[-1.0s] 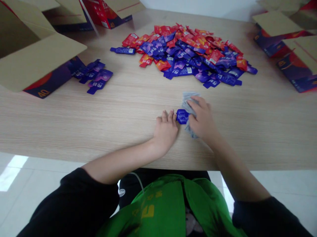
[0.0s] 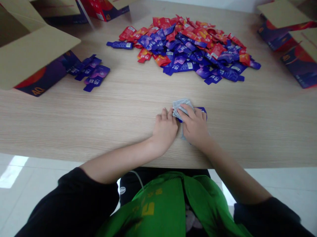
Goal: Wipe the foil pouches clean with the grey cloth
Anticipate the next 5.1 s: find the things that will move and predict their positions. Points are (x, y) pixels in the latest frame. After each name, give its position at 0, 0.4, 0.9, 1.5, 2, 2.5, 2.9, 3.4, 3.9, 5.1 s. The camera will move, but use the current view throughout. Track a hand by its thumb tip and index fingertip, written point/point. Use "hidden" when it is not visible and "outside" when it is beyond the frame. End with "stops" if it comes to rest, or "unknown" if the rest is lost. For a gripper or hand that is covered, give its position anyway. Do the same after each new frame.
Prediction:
grey cloth: (181, 109) (206, 114) (186, 110) (210, 117) (194, 117) (201, 108) (197, 107) (184, 109) (155, 99) (165, 93)
purple foil pouch: (198, 111) (190, 114) (179, 116) (191, 115) (185, 113) (189, 114) (187, 114) (180, 111) (117, 78) (145, 57)
bunch of purple foil pouches: (90, 71) (90, 71) (90, 71) (90, 71) (90, 71) (90, 71) (90, 71) (90, 71) (90, 71) (144, 61)
left hand: (173, 122)/(174, 113) (172, 122)/(175, 112) (175, 122)/(175, 112) (175, 122)/(175, 112) (175, 122)/(175, 112) (175, 122)/(175, 111) (174, 122)/(175, 112) (178, 116)/(177, 104) (118, 85)/(114, 78) (150, 68)/(143, 59)
right hand: (185, 121)/(176, 112) (208, 124)/(198, 114) (195, 121)/(182, 115) (215, 124)/(204, 117) (200, 126)/(187, 122) (204, 115)/(192, 103) (199, 118)/(192, 107) (188, 111)/(181, 100) (159, 101)/(148, 92) (169, 98)/(159, 89)

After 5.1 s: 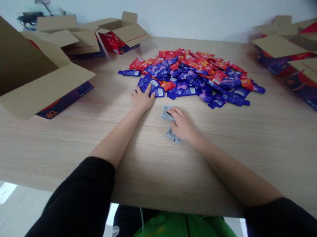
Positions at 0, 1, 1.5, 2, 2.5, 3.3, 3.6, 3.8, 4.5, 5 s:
grey cloth: (169, 117) (195, 116) (213, 129) (221, 139) (234, 145) (193, 128) (194, 128) (195, 128) (189, 126) (209, 131)
purple foil pouch: (151, 84) (158, 89) stops
bunch of purple foil pouches: (150, 88) (158, 91) stops
red foil pouch: hidden hidden (194, 136) (206, 170) (198, 139) (187, 138) (188, 137) (189, 138) (208, 132) (194, 135)
left hand: (155, 92)/(149, 84) (175, 83)/(173, 80) (181, 141)/(193, 138) (193, 154)/(197, 145) (188, 156)/(184, 136) (188, 154)/(183, 135) (189, 155)/(183, 134) (189, 156)/(183, 135) (186, 156)/(183, 138) (187, 154)/(184, 136)
right hand: (173, 121)/(163, 112) (200, 124)/(190, 115) (217, 135)/(209, 123) (224, 142)/(217, 130) (232, 144)/(227, 132) (195, 137)/(189, 125) (195, 136)/(191, 124) (195, 135)/(191, 124) (193, 139)/(185, 127) (212, 142)/(204, 129)

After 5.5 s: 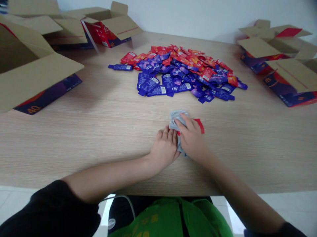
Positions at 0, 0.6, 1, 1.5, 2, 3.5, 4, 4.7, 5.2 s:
grey cloth: (177, 120) (201, 128) (180, 118) (192, 122) (194, 118) (191, 120) (203, 125) (195, 128) (210, 131)
red foil pouch: (198, 124) (186, 128) (178, 130) (184, 128) (186, 128) (184, 129) (187, 128) (183, 129) (188, 128)
left hand: (179, 147)/(175, 132) (178, 145)/(176, 130) (178, 146)/(175, 131) (178, 144)/(176, 129) (179, 144)/(176, 130) (171, 138)/(174, 130) stops
right hand: (184, 130)/(177, 120) (204, 136)/(197, 126) (186, 128)/(180, 117) (195, 134)/(190, 121) (198, 131)/(188, 117) (194, 132)/(187, 121) (209, 131)/(199, 121) (200, 139)/(189, 131) (214, 136)/(202, 127)

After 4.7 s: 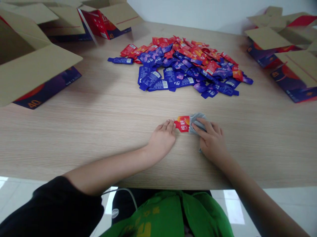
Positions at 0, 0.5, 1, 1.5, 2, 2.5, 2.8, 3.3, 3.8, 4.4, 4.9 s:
grey cloth: (197, 123) (212, 126) (182, 113) (202, 118) (187, 112) (202, 115) (201, 109) (196, 115) (194, 113) (208, 125) (184, 124)
red foil pouch: (184, 124) (190, 123) (179, 125) (189, 123) (182, 125) (189, 123) (189, 123) (186, 123) (185, 123) (190, 124) (196, 119)
right hand: (202, 135)/(191, 126) (216, 131)/(203, 122) (183, 126)/(179, 114) (206, 127)/(200, 115) (190, 122)/(183, 113) (205, 124)/(196, 114) (201, 121)/(192, 107) (198, 127)/(192, 115) (197, 125)/(188, 113) (212, 133)/(201, 124) (191, 134)/(180, 127)

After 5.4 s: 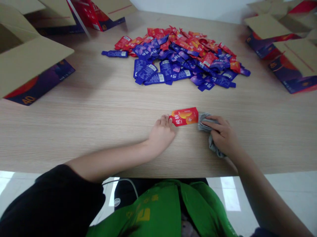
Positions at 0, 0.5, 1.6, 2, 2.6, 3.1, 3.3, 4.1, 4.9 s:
grey cloth: (207, 124) (167, 111) (172, 109) (190, 113) (185, 110) (178, 111) (175, 113) (172, 119) (173, 109)
red foil pouch: (184, 117) (185, 112) (171, 121) (177, 118) (175, 118) (173, 119) (171, 120) (184, 113) (169, 119)
left hand: (167, 127)/(169, 119) (167, 133)/(163, 124) (171, 133)/(164, 117) (166, 128)/(164, 116) (165, 127)/(164, 117) (166, 127)/(165, 118) (166, 127)/(165, 117) (166, 128)/(164, 117) (167, 130)/(166, 120)
right hand: (212, 129)/(199, 123) (169, 123)/(161, 114) (175, 122)/(167, 111) (193, 121)/(186, 111) (186, 121)/(181, 110) (182, 121)/(173, 112) (181, 125)/(172, 116) (181, 129)/(170, 124) (172, 122)/(166, 111)

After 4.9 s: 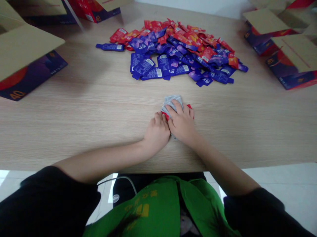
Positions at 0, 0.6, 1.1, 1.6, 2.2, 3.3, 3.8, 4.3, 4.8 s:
grey cloth: (171, 105) (193, 112) (174, 106) (188, 104) (186, 110) (187, 109) (167, 106) (194, 110) (165, 106)
red foil pouch: (167, 116) (179, 115) (171, 118) (177, 115) (175, 115) (174, 113) (188, 112) (179, 115) (189, 112)
right hand: (170, 118)/(164, 108) (196, 118)/(187, 107) (178, 119)/(171, 107) (189, 116)/(184, 100) (189, 122)/(183, 110) (192, 121)/(183, 109) (174, 119)/(164, 106) (198, 121)/(189, 109) (172, 118)/(162, 109)

